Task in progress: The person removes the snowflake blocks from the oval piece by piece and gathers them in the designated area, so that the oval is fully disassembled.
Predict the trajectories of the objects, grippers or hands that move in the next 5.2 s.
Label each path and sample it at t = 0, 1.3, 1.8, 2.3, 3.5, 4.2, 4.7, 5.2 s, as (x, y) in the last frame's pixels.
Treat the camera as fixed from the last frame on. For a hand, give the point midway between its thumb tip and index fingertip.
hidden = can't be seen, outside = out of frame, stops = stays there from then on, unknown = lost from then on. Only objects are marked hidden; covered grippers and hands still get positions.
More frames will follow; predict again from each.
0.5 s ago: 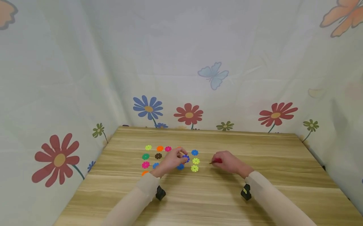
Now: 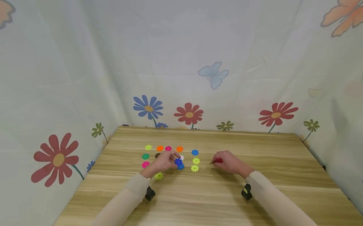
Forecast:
dark blue snowflake block: (179, 162) (172, 175) stops
brown snowflake block: (213, 163) (211, 163) (209, 163) (208, 162) (205, 161) (203, 161) stops
pink snowflake block: (218, 160) (217, 161) (215, 161) (213, 159) (212, 160) (210, 161) stops
left hand: (176, 162) (170, 175) (179, 169) (193, 164) (200, 161) (198, 161) (202, 160) (201, 159)

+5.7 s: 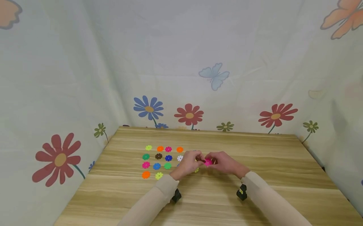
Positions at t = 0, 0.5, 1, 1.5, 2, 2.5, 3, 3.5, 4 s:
brown snowflake block: (202, 161) (197, 163) (187, 166) (186, 176) stops
pink snowflake block: (208, 163) (211, 161) (212, 162) (214, 162) stops
left hand: (201, 161) (194, 163) (186, 166) (183, 175) (183, 178) stops
right hand: (202, 162) (204, 162) (205, 162) (207, 162) stops

